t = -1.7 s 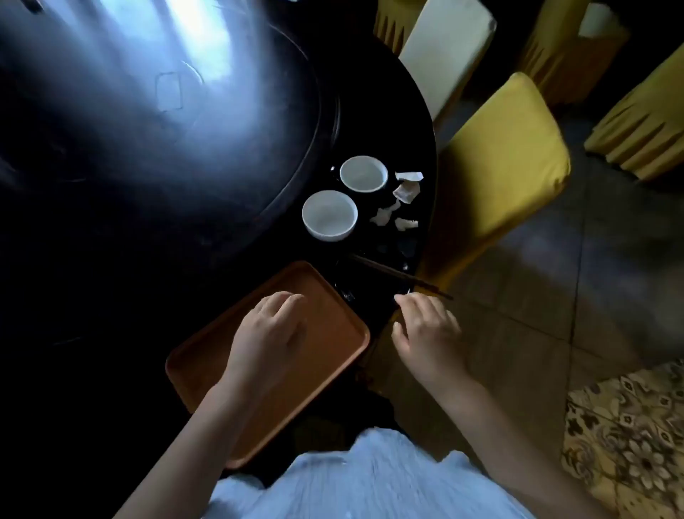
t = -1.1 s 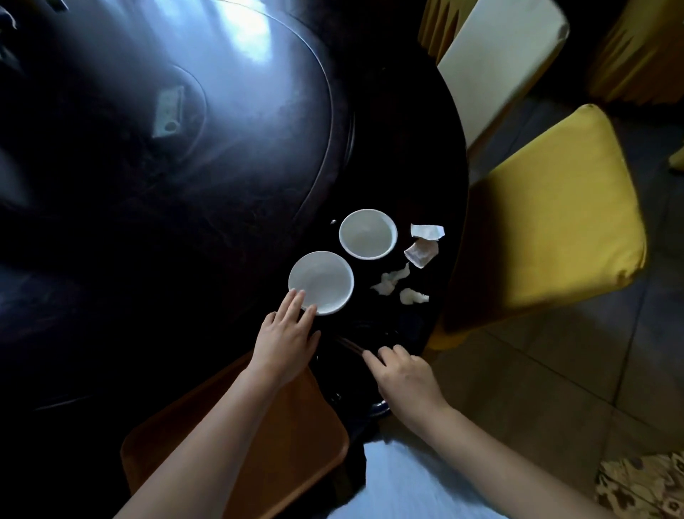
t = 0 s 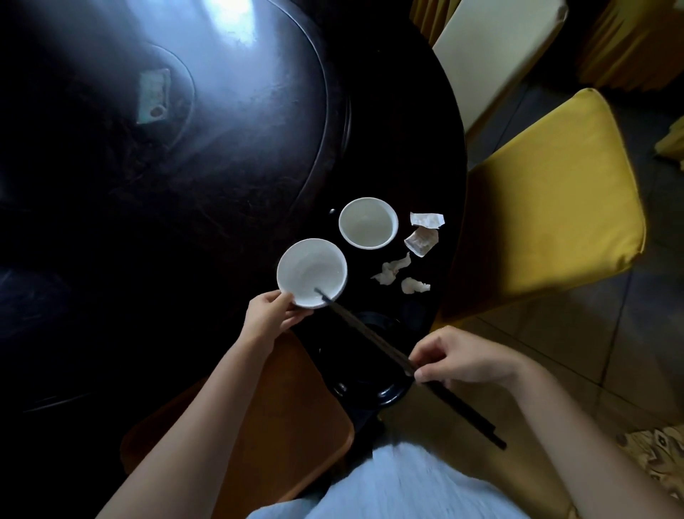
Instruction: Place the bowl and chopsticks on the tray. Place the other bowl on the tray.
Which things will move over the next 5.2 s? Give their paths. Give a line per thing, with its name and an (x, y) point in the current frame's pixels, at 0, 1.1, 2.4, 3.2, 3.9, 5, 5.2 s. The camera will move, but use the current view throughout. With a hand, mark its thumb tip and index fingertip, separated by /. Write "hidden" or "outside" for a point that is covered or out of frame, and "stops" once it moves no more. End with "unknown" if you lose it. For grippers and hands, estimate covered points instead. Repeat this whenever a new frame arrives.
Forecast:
white bowl: (312, 273) (176, 466) (172, 472) (162, 454) stops
dark chopsticks: (406, 365) (218, 381) (209, 402) (201, 390) (220, 378) hidden hidden
left hand: (292, 298)/(302, 294) (160, 510)/(171, 493) (155, 515)/(160, 493) (149, 493)/(153, 475) outside/(121, 507) (334, 340)/(319, 322) (328, 338)/(325, 330)
right hand: (409, 375)/(405, 375) (258, 377)/(253, 376) (241, 391)/(231, 393) (241, 381)/(234, 386) (275, 395)/(265, 379) (392, 236)/(391, 234) (391, 229)/(391, 211)

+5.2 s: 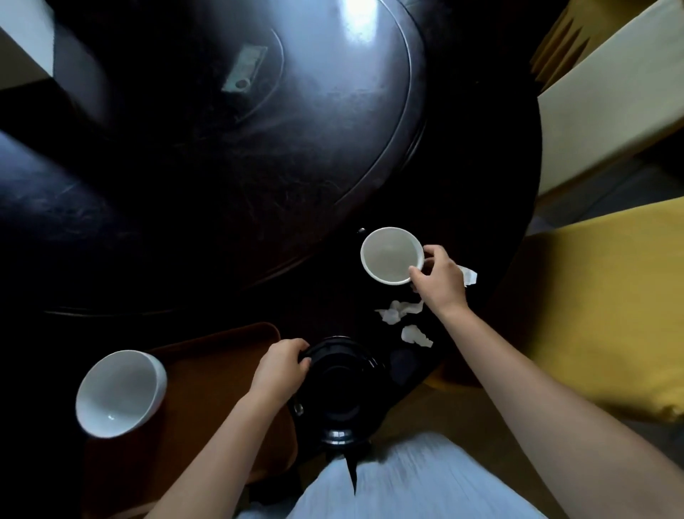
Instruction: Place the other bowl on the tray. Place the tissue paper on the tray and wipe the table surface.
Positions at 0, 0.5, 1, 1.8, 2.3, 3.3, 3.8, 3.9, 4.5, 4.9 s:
black saucer: (340, 390) (332, 381) (245, 399) (244, 369) (242, 400) stops
black cup with white interior: (391, 256) (393, 255) (390, 258) (299, 334) (236, 369) (205, 388) (210, 386) stops
torn paper wrappers: (468, 276) (468, 276) (468, 276) (468, 276) (468, 276) (468, 276) (468, 276) (468, 276) (468, 276) (435, 286)
left hand: (308, 353)/(309, 344) (290, 382)/(297, 374) (210, 433)/(212, 419) (204, 416)/(198, 410) (185, 417)/(184, 414) (191, 425)/(185, 425) (187, 439)/(192, 449) (192, 456)/(198, 460) (390, 354)/(382, 318) (408, 332)/(404, 317)
right hand: (413, 269)/(420, 251) (416, 272)/(414, 265) (410, 278)/(406, 273) (326, 342)/(320, 329) (267, 361)/(259, 348) (206, 425)/(209, 345) (196, 431)/(206, 355) (212, 422)/(228, 361) (457, 319)/(459, 283) (454, 298)/(438, 278)

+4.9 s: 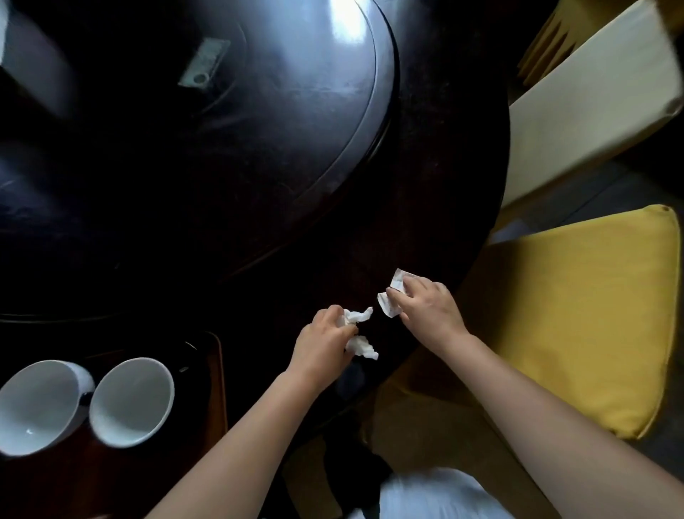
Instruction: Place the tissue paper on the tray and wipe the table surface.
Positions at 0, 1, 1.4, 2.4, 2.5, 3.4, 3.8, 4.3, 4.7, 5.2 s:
crumpled white tissues: (357, 330) (216, 420) (106, 497) (79, 482) (79, 482) (71, 496) (71, 510) (101, 508) (353, 408) (349, 375)
torn paper wrappers: (392, 294) (279, 380) (169, 468) (184, 465) stops
left hand: (356, 344)/(353, 328) (213, 444)/(210, 439) outside/(99, 517) outside/(80, 478) outside/(62, 480) outside/(55, 470) outside/(55, 469) outside/(65, 499) (241, 481)/(235, 431) (294, 427)/(276, 386)
right hand: (407, 308)/(392, 287) (291, 393)/(285, 383) (188, 470)/(181, 478) (137, 512)/(183, 468) (135, 513)/(170, 477) (103, 516)/(87, 492) outside/(82, 500) (127, 510)/(120, 496) (364, 411)/(365, 404) (363, 382)/(356, 362)

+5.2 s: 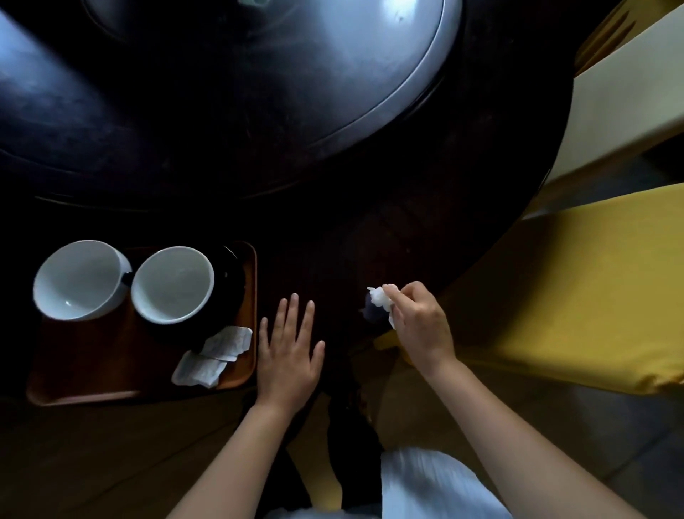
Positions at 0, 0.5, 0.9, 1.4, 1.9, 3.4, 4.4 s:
crumpled white tissues: (381, 301) (379, 300) (368, 298) (375, 346) (356, 300) (164, 361) (144, 342)
left hand: (320, 341)/(307, 302) (320, 340)/(307, 302) (319, 342)/(308, 302) (320, 341)/(307, 301) (319, 341)/(306, 301) (57, 399)/(43, 366) (35, 376)/(27, 332)
right hand: (394, 311)/(390, 289) (389, 300)/(388, 294) (377, 300)/(374, 295) (391, 347)/(379, 341) (371, 299)/(361, 294) (159, 370)/(140, 360) (94, 392)/(115, 351)

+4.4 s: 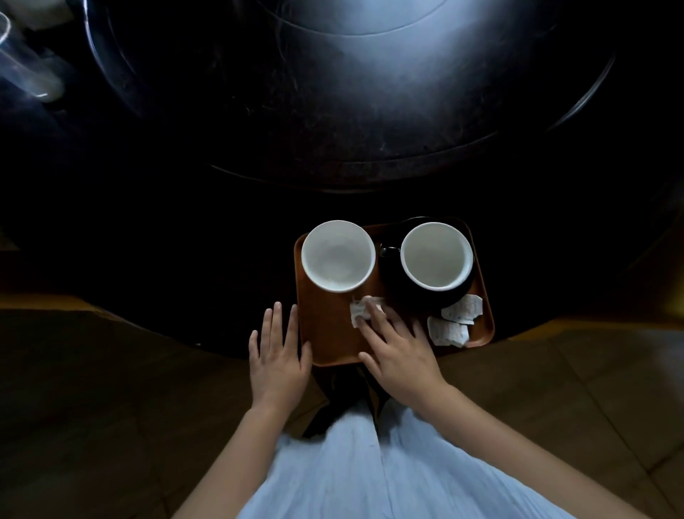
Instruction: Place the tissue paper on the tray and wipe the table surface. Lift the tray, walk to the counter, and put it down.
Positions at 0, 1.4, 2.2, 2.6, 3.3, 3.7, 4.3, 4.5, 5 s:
white bowl: (338, 256) (338, 256) (338, 255) (337, 254) (317, 248) (235, 291) (135, 505) outside outside
dark chopsticks: hidden hidden hidden hidden (362, 215) (290, 238) hidden hidden hidden
black saucer: (425, 296) (425, 296) (424, 297) (424, 297) (421, 285) (373, 299) (298, 370) (279, 443) outside
black cup with white interior: (436, 257) (436, 257) (436, 255) (436, 254) (433, 235) (370, 249) (246, 363) (208, 485) outside
crumpled white tissues: (364, 311) (364, 311) (366, 315) (365, 314) (359, 312) (310, 346) (269, 462) outside outside
torn paper wrappers: (454, 321) (454, 321) (456, 323) (455, 323) (463, 309) (426, 323) (362, 369) (345, 423) outside
brown tray: (391, 293) (391, 294) (391, 294) (391, 293) (388, 284) (336, 316) (273, 424) (268, 510) outside
left hand: (306, 342)/(289, 305) (296, 305)/(293, 291) (299, 299)/(303, 292) (301, 301)/(304, 280) (284, 306)/(292, 276) (213, 367)/(204, 326) outside outside outside
right hand: (362, 353)/(362, 319) (482, 282)/(480, 264) (482, 283)/(478, 270) (478, 281)/(474, 268) (482, 261)/(473, 242) (443, 259)/(423, 247) (336, 289)/(307, 290) (300, 344)/(275, 357) outside

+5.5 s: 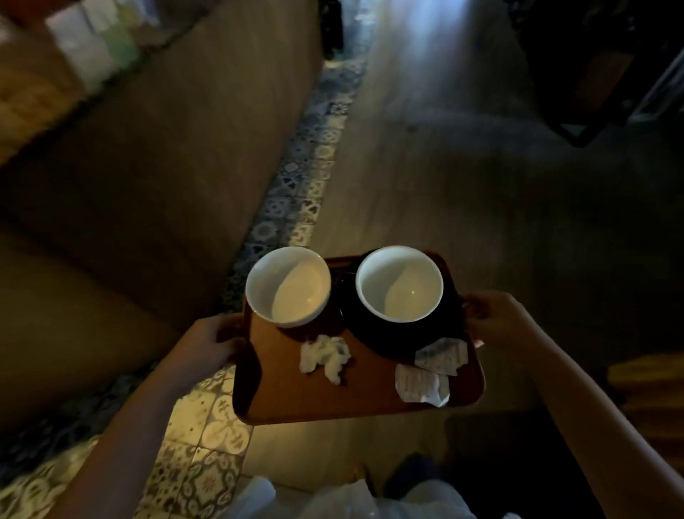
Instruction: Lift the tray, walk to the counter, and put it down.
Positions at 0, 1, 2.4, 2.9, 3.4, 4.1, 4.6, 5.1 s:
white bowl: (287, 287) (168, 192) (11, 76) outside outside outside outside outside
black saucer: (399, 337) (261, 183) (103, 74) (54, 80) (25, 94) (14, 94) (1, 92) outside
black cup with white interior: (399, 285) (243, 154) (79, 48) (32, 53) outside outside outside outside
crumpled white tissues: (325, 356) (224, 220) (75, 102) (26, 104) (1, 119) outside outside outside
torn paper wrappers: (432, 371) (291, 188) (133, 74) (85, 79) (56, 92) (42, 92) (30, 90) (6, 94)
brown tray: (357, 339) (238, 201) (86, 90) (38, 93) (12, 108) outside outside outside
left hand: (256, 336)/(268, 325) (162, 244)/(163, 218) (13, 124)/(12, 101) outside outside outside outside outside
right hand: (449, 322)/(447, 310) (292, 159)/(282, 159) (131, 60)/(118, 55) (84, 62)/(75, 64) (45, 74)/(46, 77) (41, 79)/(27, 75) (31, 75)/(14, 74) (7, 79)/outside

